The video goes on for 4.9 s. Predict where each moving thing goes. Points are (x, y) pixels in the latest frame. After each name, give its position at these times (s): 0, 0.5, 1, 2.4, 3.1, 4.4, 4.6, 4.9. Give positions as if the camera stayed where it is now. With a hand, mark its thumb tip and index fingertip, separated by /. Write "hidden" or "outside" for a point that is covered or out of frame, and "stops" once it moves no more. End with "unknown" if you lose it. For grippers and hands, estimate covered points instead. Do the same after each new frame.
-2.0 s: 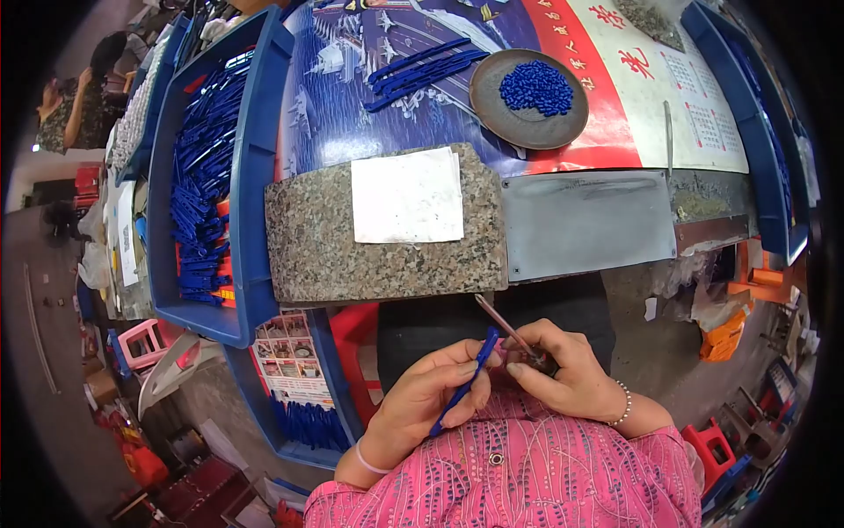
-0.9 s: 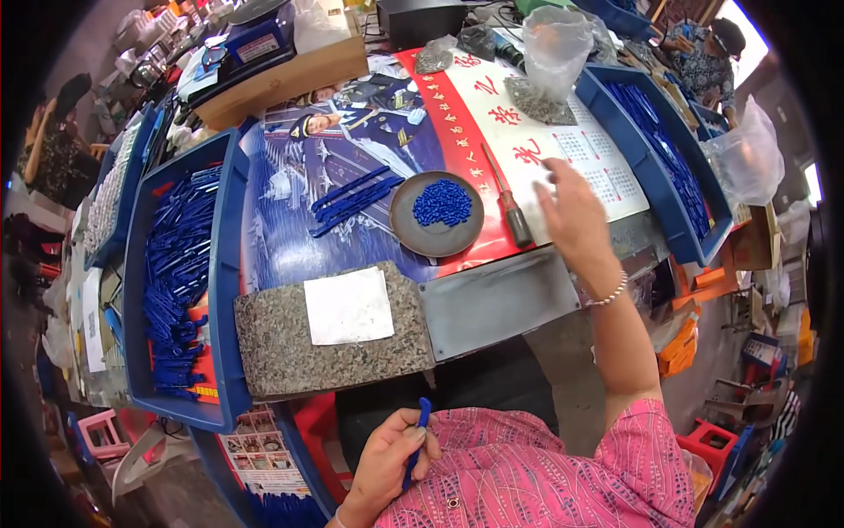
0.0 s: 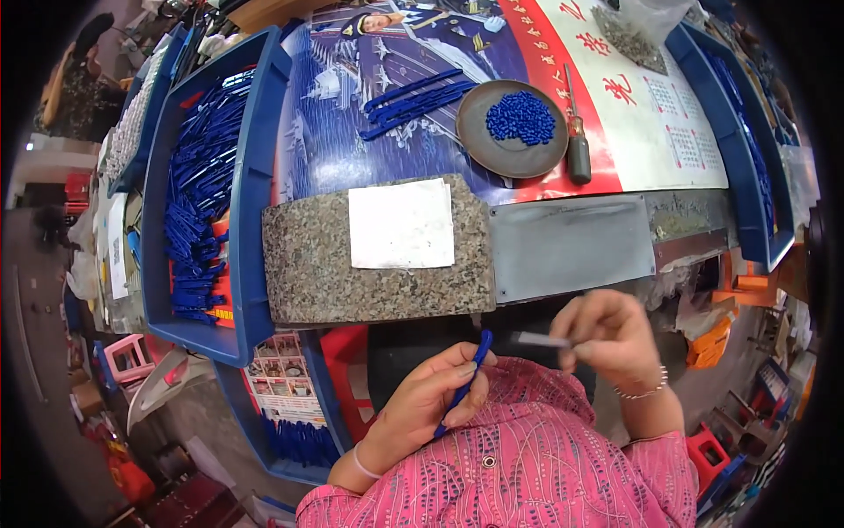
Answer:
blue plastic eyeglass temple arm: (466, 383) (467, 380) (466, 374) (453, 355) stops
metal tweezers: (547, 342) (519, 371) (500, 365) (484, 362) (487, 364) (480, 363) stops
left hand: (472, 366)/(491, 361) (471, 368)/(488, 358) (470, 370)/(482, 355) (457, 367)/(461, 348) (458, 366)/(467, 353) (461, 372)/(461, 356) stops
right hand: (578, 349)/(583, 333) (530, 383)/(524, 359) (525, 383)/(510, 355) (489, 372)/(483, 355) (503, 380)/(495, 357) (489, 375)/(482, 355) stops

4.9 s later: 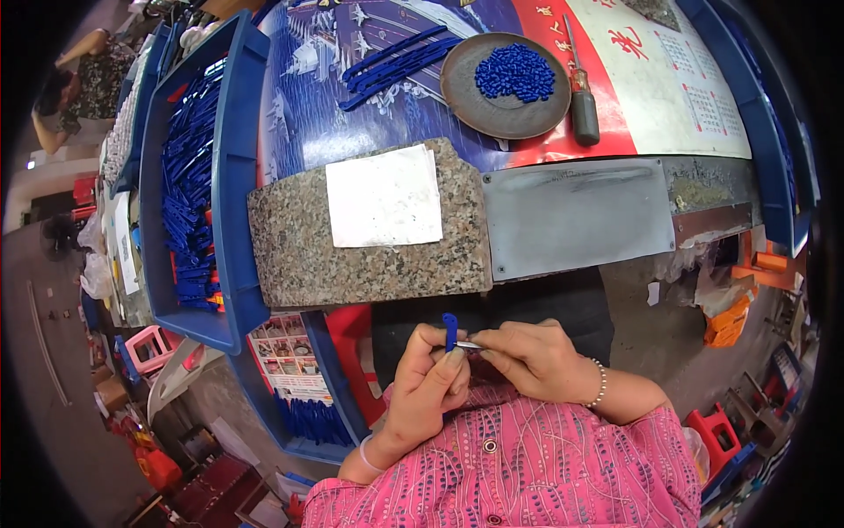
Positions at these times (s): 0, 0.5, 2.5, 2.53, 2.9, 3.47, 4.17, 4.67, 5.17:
blue plastic eyeglass temple arm: (451, 343) (450, 344) (438, 339) (436, 338) (437, 337) (432, 334) (434, 331) (438, 337) (448, 336)
metal tweezers: (475, 346) (475, 348) (604, 194) (605, 193) (597, 190) (517, 218) (560, 165) (568, 174) (568, 140)
tiny blue plastic cap: hidden hidden (579, 234) (575, 234) hidden hidden (534, 219) (537, 227) hidden
left hand: (456, 354)/(459, 343) (458, 351)/(461, 338) (440, 351)/(456, 331) (438, 351)/(455, 331) (440, 350)/(454, 331) (439, 346)/(449, 326) (442, 344)/(452, 324) (447, 350)/(456, 330) (454, 352)/(464, 329)
right hand: (489, 355)/(481, 336) (486, 357)/(479, 339) (589, 228)/(586, 223) (591, 225)/(586, 221) (573, 219)/(568, 210) (512, 232)/(510, 209) (545, 220)/(542, 208) (552, 212)/(530, 210) (545, 177)/(533, 175)

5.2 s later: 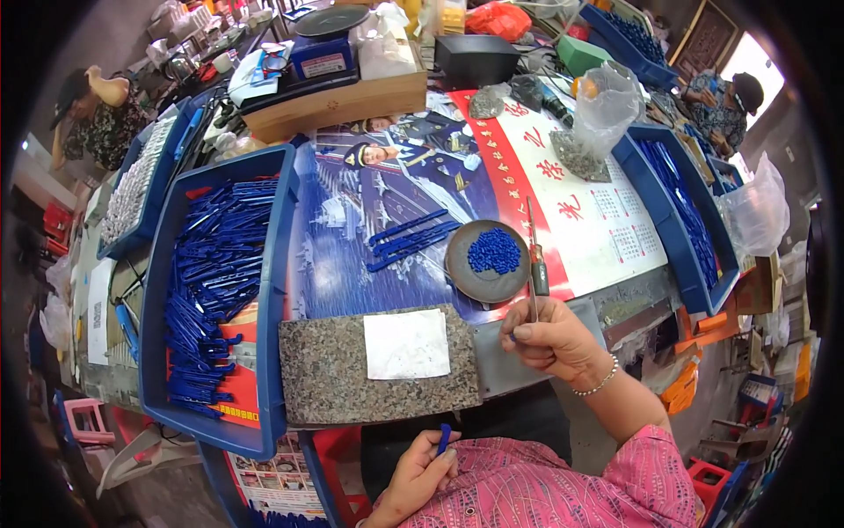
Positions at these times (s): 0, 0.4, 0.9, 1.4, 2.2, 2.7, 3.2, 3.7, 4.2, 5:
blue plastic eyeglass temple arm: (443, 444) (436, 448) (425, 448) (438, 444) (479, 455) (474, 463) (474, 460) stops
metal tweezers: (533, 304) (404, 150) (342, 134) (576, 218) (581, 253) stops
left hand: (451, 454)/(455, 437) (447, 456)/(451, 442) (433, 454)/(431, 444) (444, 455)/(454, 442) (483, 458)/(482, 459) (480, 459)/(489, 449) (476, 454)/(487, 445) (483, 459)/(479, 448) stops
right hand: (520, 327)/(511, 326) (385, 176)/(386, 176) (343, 145)/(346, 139) (575, 228)/(571, 209) (486, 437)/(480, 434) (483, 430)/(477, 432) (487, 425)/(480, 426) (492, 430)/(483, 429) (489, 431)/(481, 433) (484, 433)/(482, 433)

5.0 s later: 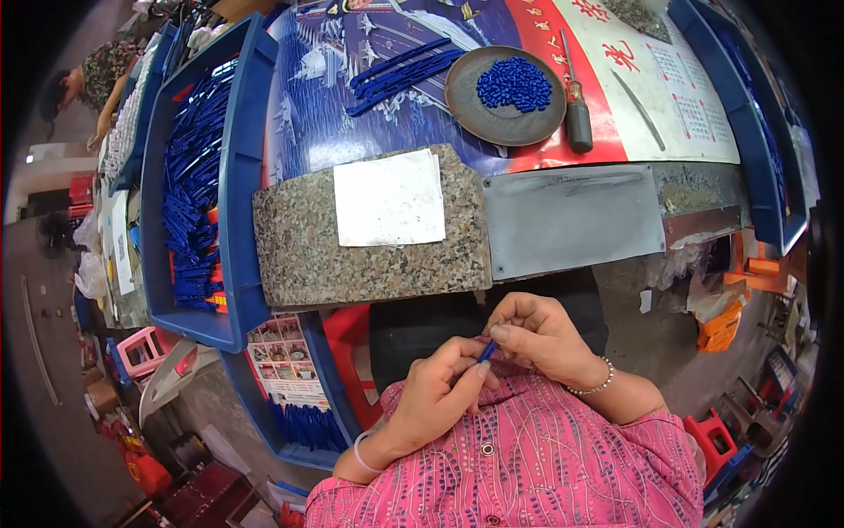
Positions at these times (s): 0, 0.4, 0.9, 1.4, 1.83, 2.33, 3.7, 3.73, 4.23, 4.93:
blue plastic eyeglass temple arm: (483, 358) (475, 361) (455, 364) (456, 366) (456, 363) (450, 362) (271, 22) (269, 23) (257, 30) hidden
left hand: (484, 367)/(486, 356) (477, 370)/(479, 353) (466, 369)/(455, 353) (465, 369)/(456, 355) (465, 366)/(456, 354) (457, 368)/(454, 352) (318, 284)/(308, 268) (319, 284)/(309, 270) (321, 276)/(311, 265) outside
right hand: (495, 331)/(494, 330) (484, 334)/(491, 334) (477, 336)/(474, 335) (474, 333)/(471, 333) (474, 330)/(472, 333) (479, 369)/(464, 345) (287, 15)/(280, 13) (283, 16)/(277, 15) (271, 21)/(263, 21) (520, 62)/(505, 43)

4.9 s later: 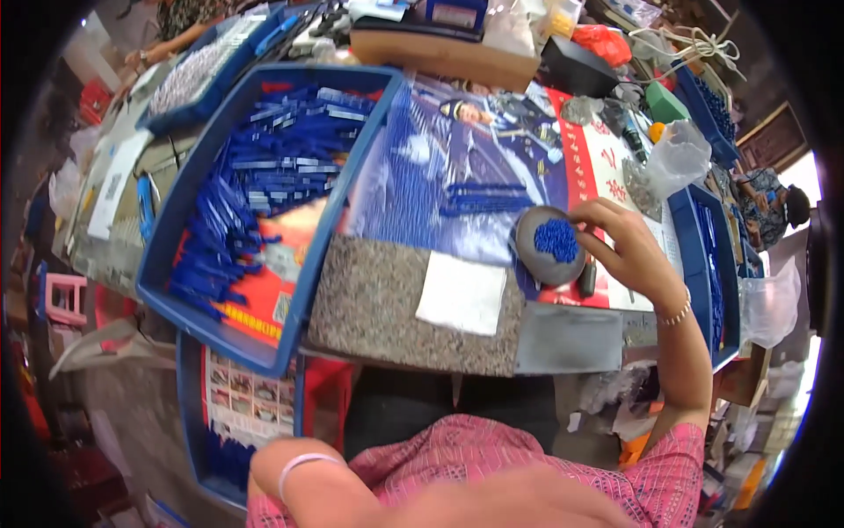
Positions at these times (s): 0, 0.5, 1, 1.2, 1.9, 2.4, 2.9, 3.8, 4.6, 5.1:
dark-handled screwdriver: (588, 251) (580, 257) (561, 250) (583, 263) (535, 375) (514, 375) (405, 318) hidden hidden hidden
blue plastic eyeglass temple arm: (487, 186) (487, 186) (500, 187) (489, 188) (499, 286) (487, 406) (417, 391) (463, 385) (472, 378) (454, 381)
left hand: outside outside/(677, 515) (487, 188)/(491, 176) (472, 188)/(475, 181) (493, 303)/(512, 275) (468, 437)/(476, 431) (420, 416)/(429, 403) (460, 410)/(466, 406) (467, 404)/(476, 400) (460, 401)/(469, 399)
right hand: (585, 237)/(581, 221) (588, 281)/(596, 252) (593, 273)/(601, 248) (627, 286)/(632, 264) (553, 399)/(555, 377) (521, 388)/(515, 371) (487, 352)/(493, 339) outside unknown

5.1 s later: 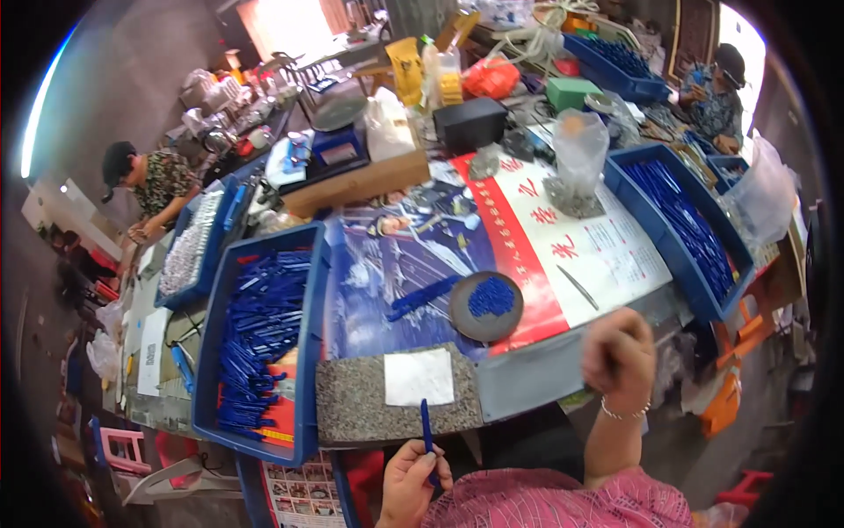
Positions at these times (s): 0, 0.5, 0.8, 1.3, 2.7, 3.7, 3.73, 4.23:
dark-handled screwdriver: hidden (504, 305) (467, 305) (463, 305) (528, 296) (516, 391) (516, 392) (511, 396)
blue plastic eyeglass temple arm: (427, 440) (433, 444) (426, 443) (459, 439) stops
left hand: (434, 454)/(441, 451) (437, 459)/(445, 455) (433, 460)/(436, 454) (463, 454)/(465, 449) (454, 462)/(460, 458) stops
right hand: (613, 342)/(607, 348) (515, 315)/(514, 308) (498, 322)/(497, 313) (493, 329)/(490, 321) (509, 329)/(506, 323) (507, 413)/(497, 410) stops

